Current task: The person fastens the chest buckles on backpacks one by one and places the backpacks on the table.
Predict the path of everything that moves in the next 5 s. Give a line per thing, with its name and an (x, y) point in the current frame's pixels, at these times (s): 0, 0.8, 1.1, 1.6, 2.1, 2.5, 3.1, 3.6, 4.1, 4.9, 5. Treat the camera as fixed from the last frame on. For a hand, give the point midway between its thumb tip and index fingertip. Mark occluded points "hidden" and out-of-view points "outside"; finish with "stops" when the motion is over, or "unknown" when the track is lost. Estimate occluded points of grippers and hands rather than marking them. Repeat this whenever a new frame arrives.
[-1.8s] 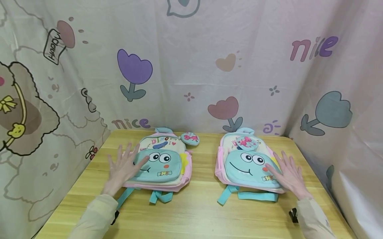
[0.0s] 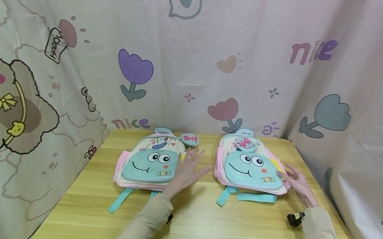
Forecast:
pink and teal dinosaur backpack: (248, 165) (248, 165) (249, 164) (249, 165) (251, 164) (254, 162) (256, 159) (259, 156) (264, 147) (261, 148) (259, 148)
left hand: (204, 160) (223, 160) (223, 163) (224, 168) (223, 169) (223, 171) (223, 171) (223, 166) (219, 156) (206, 144) (204, 143)
right hand: (282, 168) (280, 170) (281, 170) (281, 171) (285, 168) (287, 164) (288, 158) (289, 147) (295, 138) (269, 139) (263, 140)

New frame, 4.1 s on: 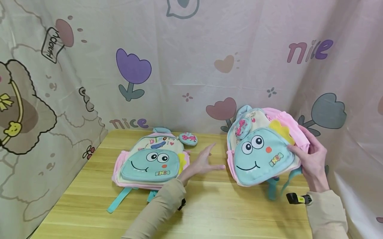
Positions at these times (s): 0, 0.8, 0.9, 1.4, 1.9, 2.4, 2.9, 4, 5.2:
pink and teal dinosaur backpack: (262, 146) (259, 147) (257, 147) (248, 152) (249, 158) (247, 161) (245, 162) (243, 163) (242, 165)
left hand: (217, 155) (204, 143) (202, 142) (198, 141) (195, 141) (193, 142) (193, 143) (227, 172) (228, 169)
right hand: (292, 137) (266, 138) (261, 139) (237, 151) (222, 163) (216, 171) (214, 174) (251, 167) (250, 171)

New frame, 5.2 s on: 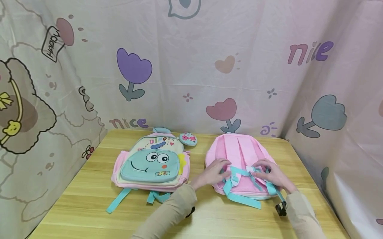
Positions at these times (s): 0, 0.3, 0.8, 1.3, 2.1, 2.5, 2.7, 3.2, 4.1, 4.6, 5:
left hand: (228, 170) (238, 179) (235, 178) (235, 174) (231, 172) (232, 175) (233, 174) (234, 169) (238, 169) (238, 172) (237, 173)

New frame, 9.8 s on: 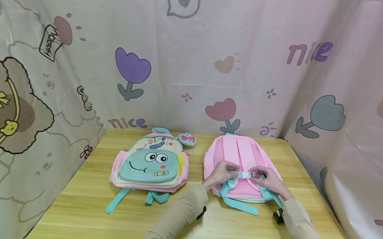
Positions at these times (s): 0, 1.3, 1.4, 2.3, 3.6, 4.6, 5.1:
pink and teal dinosaur backpack: (151, 163) (151, 163) (151, 163) (151, 163) (151, 160) (149, 145) (144, 143)
left hand: (237, 173) (209, 157) (203, 154) (184, 160) (173, 147) (146, 116) (127, 109)
right hand: (247, 177) (253, 163) (252, 159) (238, 149) (234, 152) (232, 151) (230, 151)

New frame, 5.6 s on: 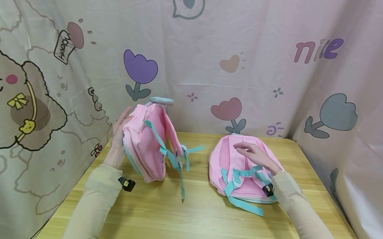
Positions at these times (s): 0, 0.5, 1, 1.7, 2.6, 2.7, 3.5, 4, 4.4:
pink and teal dinosaur backpack: (147, 141) (140, 144) (152, 152) (159, 159) (166, 162) stops
left hand: (127, 110) (114, 119) (118, 133) (124, 155) (136, 149) (140, 147) (169, 158) (166, 163) (162, 161)
right hand: (234, 150) (232, 151) (231, 151) (224, 152) (215, 154) (213, 155) (187, 161) (178, 166) (175, 167)

